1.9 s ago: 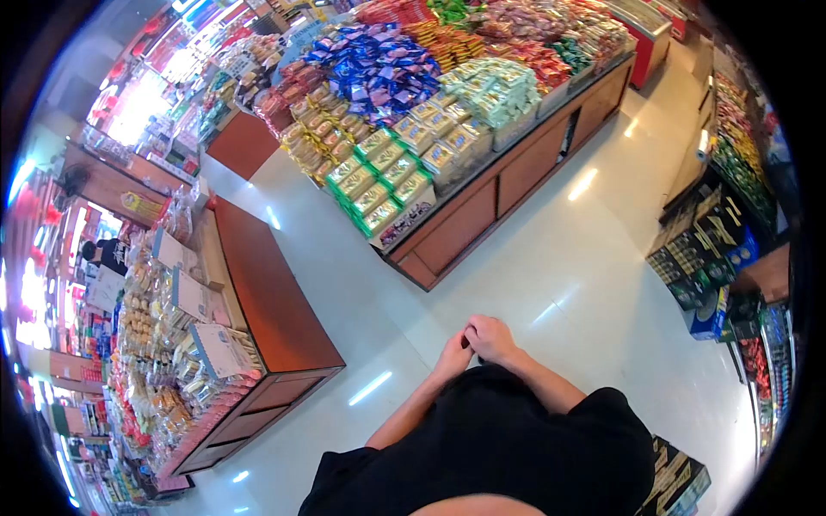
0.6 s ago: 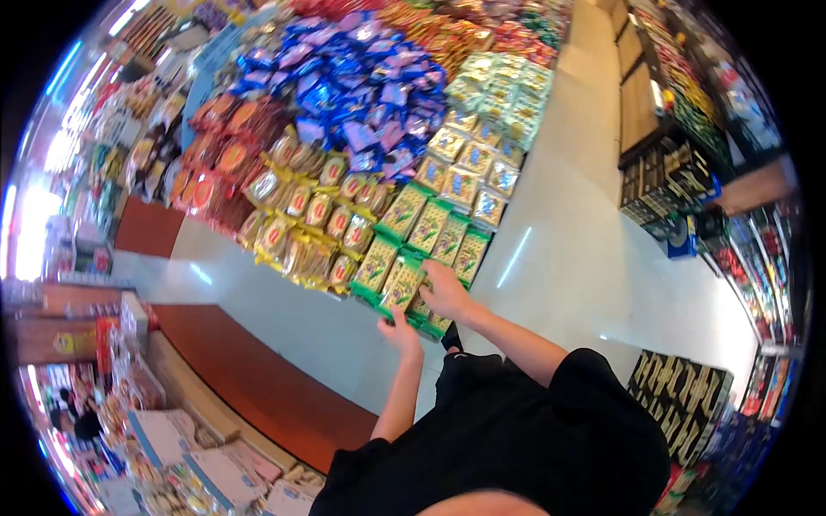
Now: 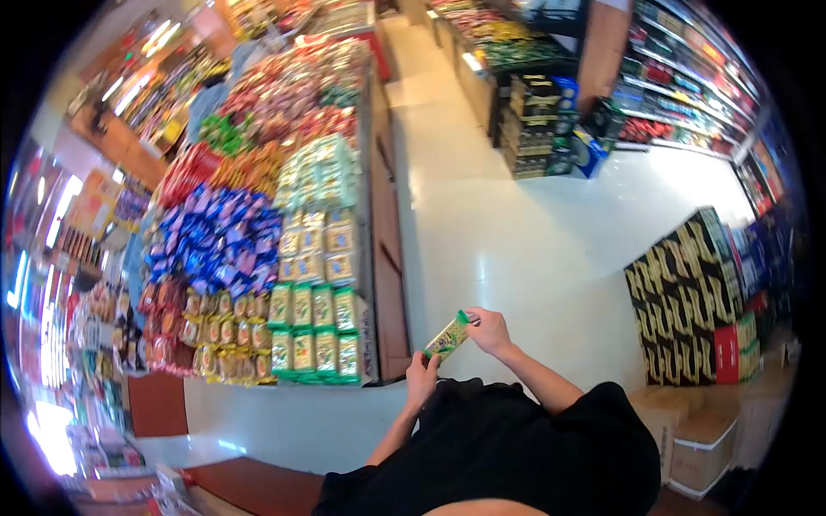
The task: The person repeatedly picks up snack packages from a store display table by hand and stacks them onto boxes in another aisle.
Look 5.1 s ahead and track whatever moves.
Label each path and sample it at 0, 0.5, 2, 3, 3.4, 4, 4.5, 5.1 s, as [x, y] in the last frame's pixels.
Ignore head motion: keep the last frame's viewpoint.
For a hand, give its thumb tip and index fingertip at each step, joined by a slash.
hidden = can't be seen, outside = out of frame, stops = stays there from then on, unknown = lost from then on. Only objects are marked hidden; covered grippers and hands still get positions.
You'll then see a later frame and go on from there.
green-edged cracker packet: [447, 338] [628, 375] [761, 327] [752, 332] stops
left hand: [438, 355]/[430, 359] [598, 379]/[588, 375] [760, 316]/[758, 314] [701, 337]/[693, 341] [648, 376]/[640, 383] [560, 409]/[565, 420] [481, 382]/[481, 389] [348, 373]/[350, 385]
right hand: [470, 325]/[469, 310] [631, 380]/[638, 369] [761, 339]/[762, 341] [740, 303]/[739, 301] [668, 365]/[661, 353] [577, 397]/[569, 387] [482, 377]/[474, 373] [357, 356]/[349, 343]

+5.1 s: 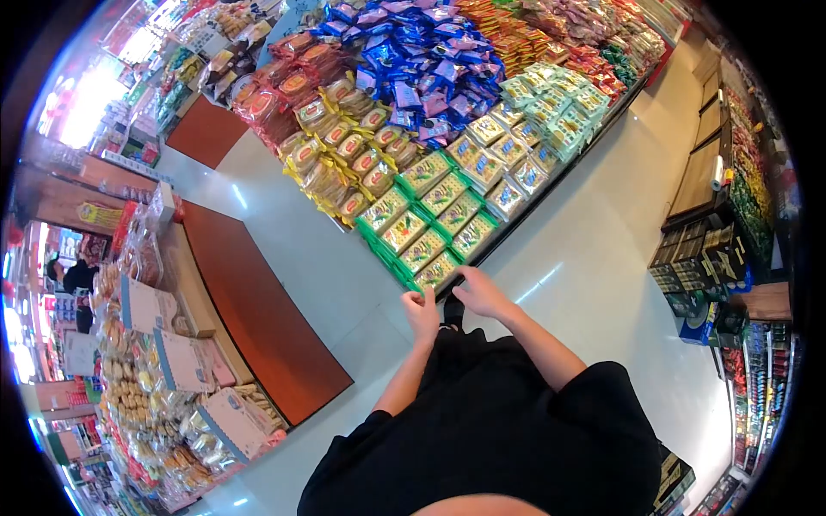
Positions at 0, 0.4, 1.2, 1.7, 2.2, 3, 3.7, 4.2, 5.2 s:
green-edged cracker packet: [423, 250] [423, 254] [540, 352] [588, 446] [609, 510] outside stops
left hand: [430, 289]/[419, 297] [410, 266]/[403, 273] [526, 355]/[519, 345] [589, 441]/[590, 434] [618, 506]/[623, 501] outside outside [607, 506]/[606, 496] [505, 438]/[501, 432]
right hand: [456, 289]/[459, 269] [445, 256]/[453, 240] [562, 364]/[569, 361] [589, 469]/[587, 472] outside outside outside outside [505, 455]/[502, 438]

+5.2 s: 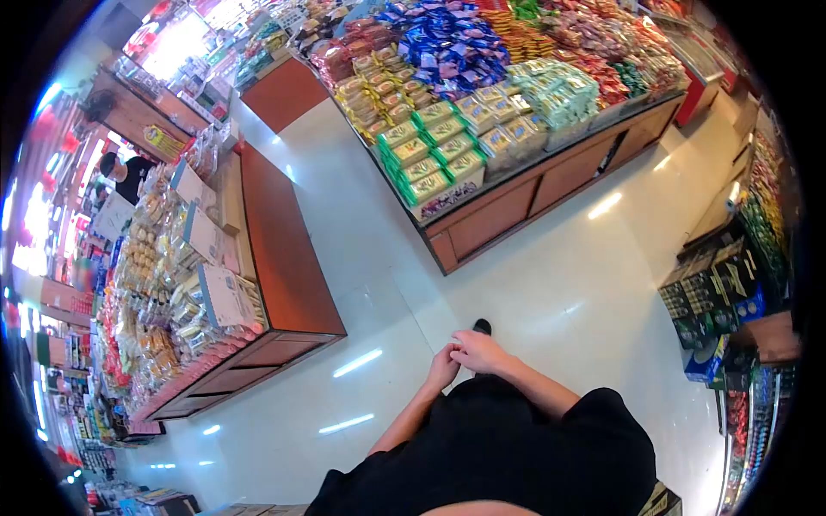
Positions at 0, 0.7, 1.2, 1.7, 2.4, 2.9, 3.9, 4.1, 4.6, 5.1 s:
green-edged cracker packet: [399, 134] [399, 134] [402, 132] [398, 164] [519, 404] [536, 496] outside stops
left hand: [464, 351]/[461, 348] [412, 208]/[409, 211] [391, 137]/[385, 148] [382, 165]/[380, 169] [512, 387]/[515, 386] [545, 487]/[545, 480] outside outside outside [594, 506]/[599, 498]
right hand: [455, 351]/[456, 335] [419, 214]/[427, 204] [386, 155]/[400, 150] [406, 172]/[423, 167] [516, 431]/[525, 435] outside outside outside outside [599, 502]/[603, 498]

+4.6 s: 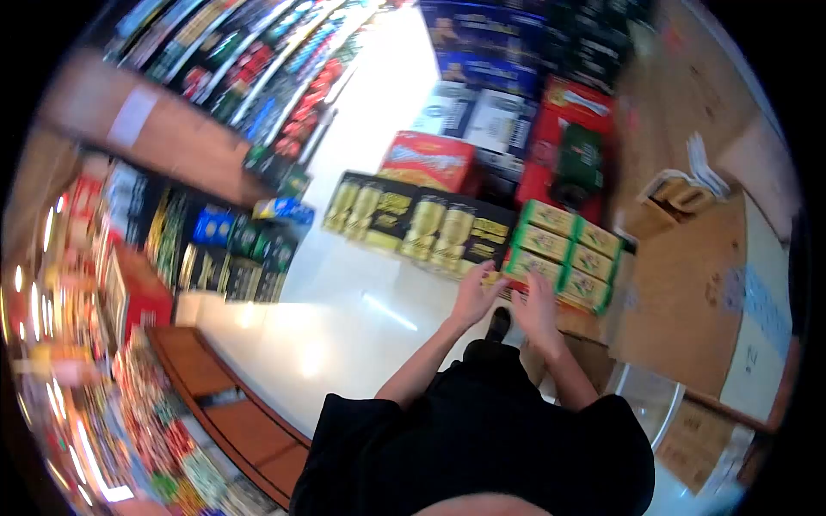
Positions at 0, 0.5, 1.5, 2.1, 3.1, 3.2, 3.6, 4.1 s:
green-edged cracker packet: outside outside outside outside outside outside [273, 508] [304, 460]
left hand: [504, 284]/[492, 264] [347, 424]/[344, 415] [292, 503]/[293, 502] outside outside outside outside [290, 469]/[289, 463]
right hand: [517, 291]/[526, 273] [340, 423]/[342, 412] [287, 509]/[289, 504] outside [345, 496]/[349, 492] [340, 500]/[344, 496] [353, 488]/[359, 484] [356, 457]/[360, 453]

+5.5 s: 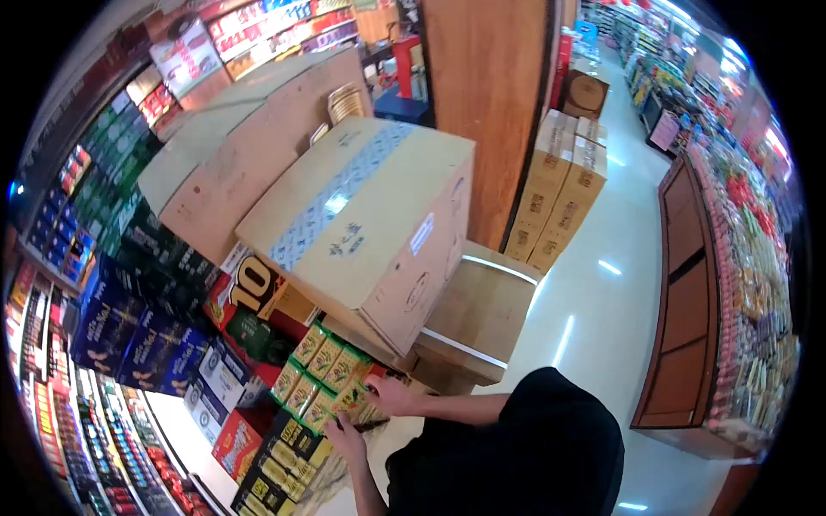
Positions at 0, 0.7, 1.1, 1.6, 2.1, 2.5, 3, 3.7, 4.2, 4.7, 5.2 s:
green-edged cracker packet: [352, 401] [308, 348] [309, 344] [307, 346] [307, 346] [307, 346] hidden hidden hidden hidden hidden
left hand: [341, 415]/[340, 417] [307, 373]/[300, 372] [299, 361]/[291, 356] [314, 393]/[309, 388] outside/[451, 515] outside outside outside/[581, 513] outside outside outside
right hand: [368, 395]/[369, 386] [321, 347]/[317, 331] [319, 338]/[316, 324] [321, 358]/[318, 343] [453, 452]/[450, 457] [478, 465]/[473, 473] outside outside outside outside outside

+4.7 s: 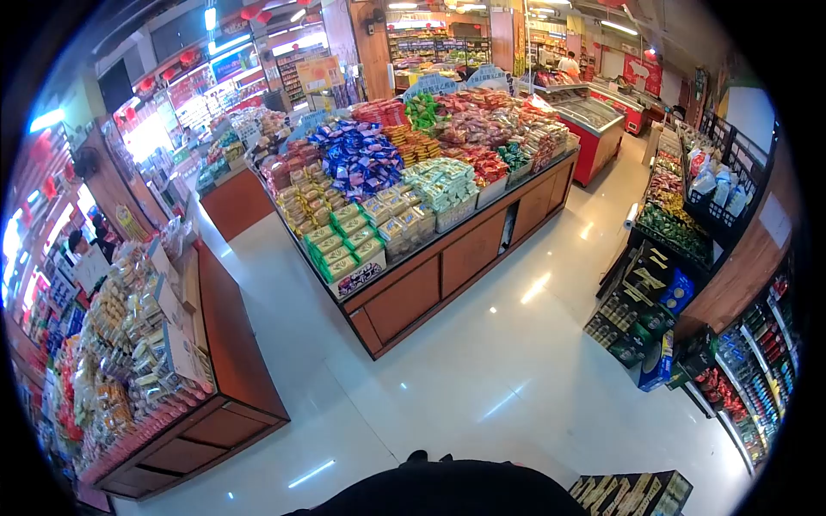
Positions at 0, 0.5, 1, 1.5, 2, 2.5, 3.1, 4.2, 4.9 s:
left hand: [405, 477]/[407, 474] [424, 475]/[430, 475] [439, 457]/[438, 462] [413, 473]/[413, 478] [400, 485]/[395, 487] [410, 499]/[399, 500] [388, 389]/[392, 387] [309, 246]/[307, 251] [301, 245]/[301, 249]
right hand: [497, 465]/[499, 472] [510, 481]/[508, 486] [511, 481]/[512, 490] [484, 470]/[485, 472] [501, 472]/[498, 470] [538, 472]/[535, 471] [463, 358]/[462, 358] [329, 231]/[333, 228] [323, 236]/[329, 233]

